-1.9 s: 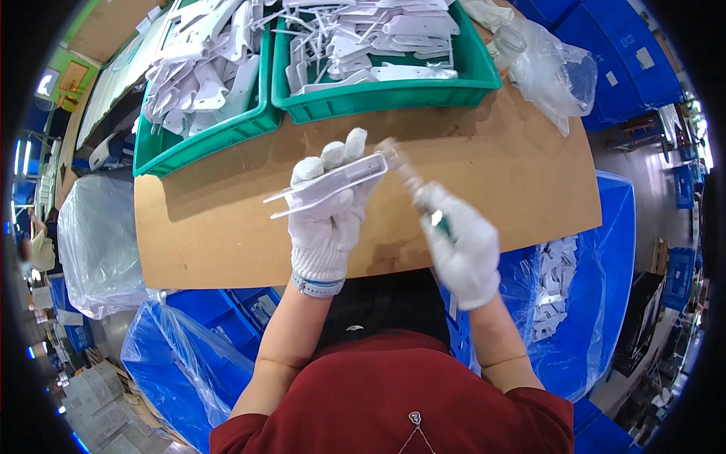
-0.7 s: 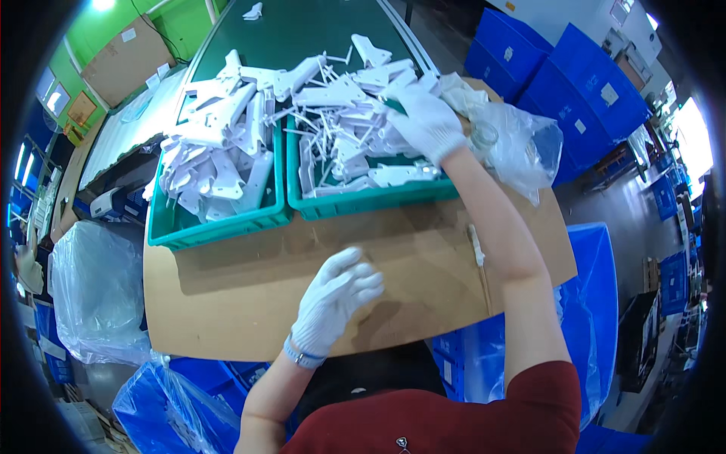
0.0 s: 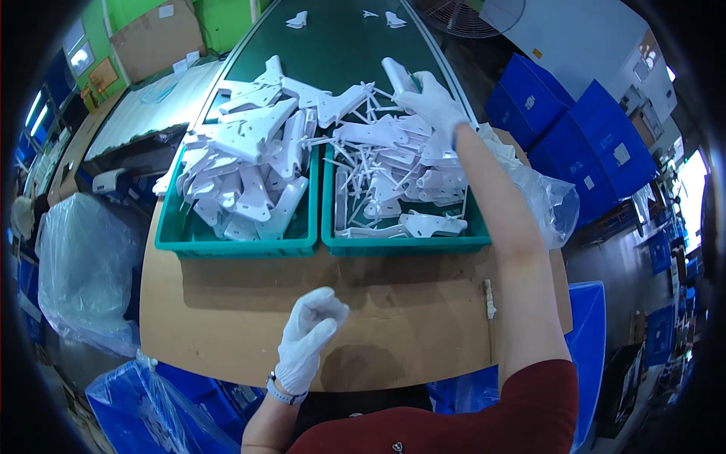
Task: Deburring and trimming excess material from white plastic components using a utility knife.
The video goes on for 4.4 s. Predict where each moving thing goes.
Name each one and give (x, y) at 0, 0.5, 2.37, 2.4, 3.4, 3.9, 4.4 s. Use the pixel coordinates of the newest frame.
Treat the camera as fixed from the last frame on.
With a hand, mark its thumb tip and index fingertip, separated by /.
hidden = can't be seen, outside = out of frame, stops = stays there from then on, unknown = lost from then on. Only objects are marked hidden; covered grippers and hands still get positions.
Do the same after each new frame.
green utility knife: hidden (415, 316) (443, 336) (442, 336) (441, 324) (416, 366) (458, 319)
cloth-wrapped wooden stick: (490, 318) (490, 318) (490, 318) (490, 318) (425, 299) (393, 334) (445, 300)
white plastic bracket: (399, 78) (389, 339) (354, 372) (355, 370) (333, 341) (354, 341) (373, 334)
left hand: (328, 322)/(328, 294) (375, 310)/(373, 257) (314, 345)/(326, 345) (310, 345)/(323, 346) (357, 326)/(342, 297) (351, 334)/(333, 308) (367, 335)/(356, 300)
right hand: (402, 102)/(420, 80) (403, 343)/(389, 297) (437, 347)/(445, 321) (435, 348)/(443, 322) (437, 323)/(441, 290) (403, 355)/(397, 346) (452, 321)/(457, 302)

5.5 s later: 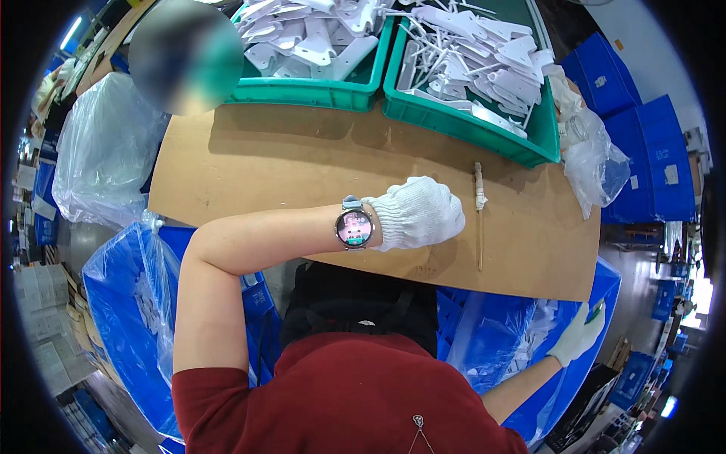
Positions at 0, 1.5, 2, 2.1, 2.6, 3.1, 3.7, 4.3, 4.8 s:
green utility knife: (594, 311) (409, 1) (406, 2) (401, 8) (438, 62) (493, 188) (454, 224) (442, 215) (487, 212)
white plastic bracket: hidden outside outside outside (455, 38) (464, 203) (431, 191) (417, 181) (393, 186)
left hand: (430, 221)/(435, 214) (353, 224)/(352, 208) (379, 223)/(379, 205) (378, 223)/(377, 205) (365, 207)/(365, 180) (436, 235)/(449, 150) (455, 228)/(424, 156) (445, 220)/(423, 155) (396, 215)/(405, 167)
right hand: (588, 306)/(601, 303) (408, 3)/outside (411, 4)/outside (406, 11)/outside (474, 38)/(466, 16) (475, 221)/(448, 181) (455, 239)/(460, 209) (444, 233)/(452, 204) (478, 225)/(494, 200)

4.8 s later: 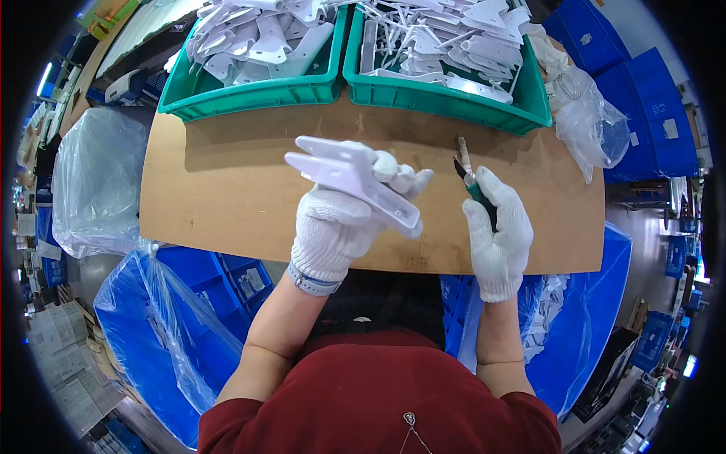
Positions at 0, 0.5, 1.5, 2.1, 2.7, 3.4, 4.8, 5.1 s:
green utility knife: (475, 191) (480, 198) (484, 209) (461, 219) (483, 195) (422, 216) (456, 210) (451, 208)
white plastic bracket: (352, 182) (352, 198) (403, 217) (401, 228) (307, 171) (320, 196) (334, 158) (320, 133)
left hand: (364, 210)/(369, 156) (312, 174)/(332, 184) (371, 197)/(383, 188) (370, 210)/(383, 203) (366, 194)/(356, 174) (345, 191)/(324, 172) (345, 174)/(366, 127) (309, 149)/(342, 117)
right hand: (467, 206)/(481, 176) (473, 210)/(482, 182) (480, 221)/(489, 185) (466, 236)/(468, 205) (475, 213)/(485, 185) (418, 237)/(427, 200) (449, 229)/(458, 196) (442, 229)/(450, 194)

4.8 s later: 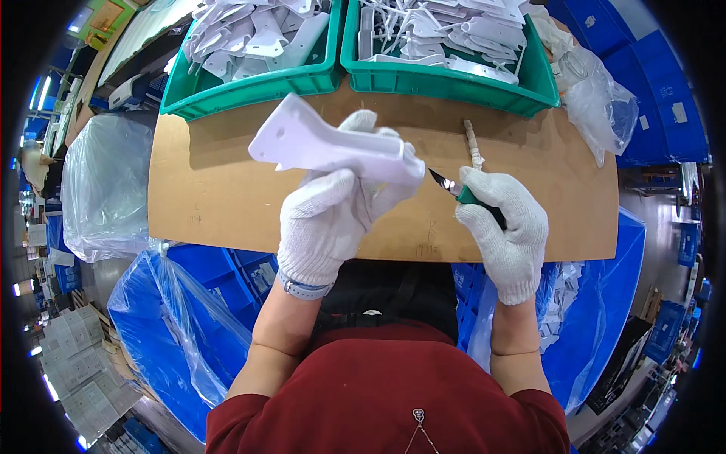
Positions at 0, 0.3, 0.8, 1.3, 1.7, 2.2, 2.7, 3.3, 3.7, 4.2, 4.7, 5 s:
green utility knife: (464, 195) (458, 193) (404, 196) (425, 204) (419, 208) (413, 207) (412, 206) (458, 125) (456, 141) (452, 165) (447, 194) (502, 183)
white plastic bracket: (332, 145) (318, 122) (311, 175) (314, 153) (340, 163) (341, 162) (338, 164) hidden hidden hidden hidden hidden
white plastic bracket: hidden hidden hidden hidden hidden hidden hidden outside outside outside (423, 154) (424, 155)
left hand: (342, 160)/(366, 113) (307, 138)/(341, 104) (363, 192)/(324, 99) (335, 166)/(344, 129) (313, 128)/(360, 147) (311, 126)/(361, 152) (308, 132)/(354, 152) (130, 291)/(137, 277) (143, 308)/(145, 301) (176, 193)/(179, 175) (416, 200)/(422, 105) (438, 210)/(412, 124)
right hand: (457, 215)/(465, 180) (449, 215)/(456, 178) (400, 222)/(389, 183) (418, 229)/(402, 185) (421, 226)/(420, 186) (416, 221)/(415, 186) (417, 221)/(413, 186) (457, 143)/(462, 113) (403, 14)/(405, 3) outside (432, 193)/(411, 170) (480, 197)/(497, 143)

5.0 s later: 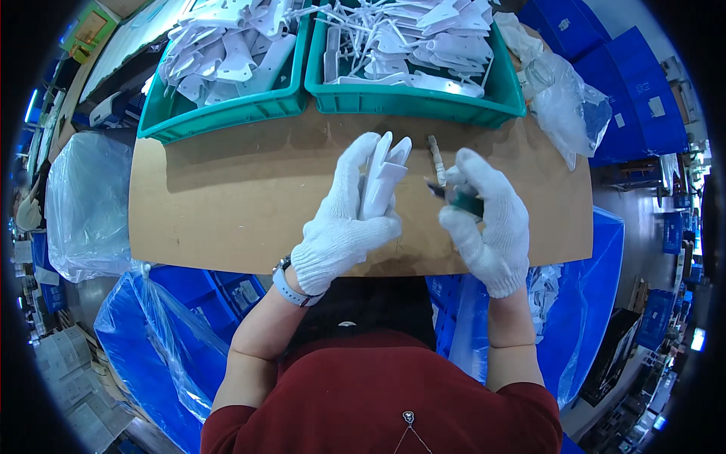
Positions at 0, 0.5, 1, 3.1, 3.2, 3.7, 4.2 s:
green utility knife: (462, 200) (405, 205) (394, 200) (453, 97) (401, 67) (417, 53) (451, 48)
white plastic bracket: (382, 178) (369, 178) (355, 175) hidden hidden hidden hidden
white plastic bracket: (374, 79) (374, 79) (374, 79) (374, 79) (374, 79) (398, 80) (397, 75)
left hand: (400, 228)/(374, 145) (404, 217)/(358, 145) (394, 210)/(347, 142) (443, 209)/(447, 192) (402, 191)/(411, 173) (365, 176)/(372, 150) (382, 178)/(391, 137)
right hand: (441, 214)/(454, 161) (419, 222)/(407, 189) (408, 218)/(400, 185) (447, 108)/(446, 83) (404, 77)/(401, 60) (412, 65)/(414, 53) (438, 62)/(440, 33)

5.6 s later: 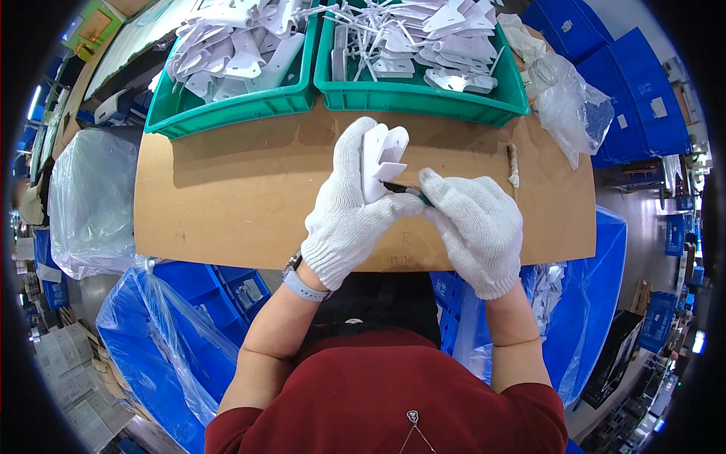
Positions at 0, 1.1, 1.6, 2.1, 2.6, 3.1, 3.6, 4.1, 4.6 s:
green utility knife: (421, 196) (410, 261) (508, 214) (604, 265) (454, 20) (451, 80) (433, 200) (420, 193) (437, 199)
cloth-wrapped wooden stick: (514, 182) (392, 220) (511, 193) (513, 184) stops
white plastic bracket: (382, 161) (348, 188) (404, 173) hidden hidden hidden hidden hidden hidden
white plastic bracket: hidden hidden hidden hidden (451, 24) (397, 104) (379, 159) (381, 159) (338, 158)
left hand: (417, 201)/(366, 126) (311, 182)/(318, 167) (383, 188)/(369, 154) (543, 273)/(538, 248) (387, 192)/(396, 169) (362, 182)/(362, 133) (414, 208)/(366, 125) (406, 204)/(364, 119) (385, 198)/(365, 121)
right hand: (431, 212)/(422, 177) (402, 259)/(396, 224) (499, 214)/(509, 196) (602, 248)/(617, 236) (443, 18)/(466, 11) (421, 97)/(410, 96) (436, 217)/(436, 171) (427, 212)/(423, 169) (433, 211)/(437, 173)

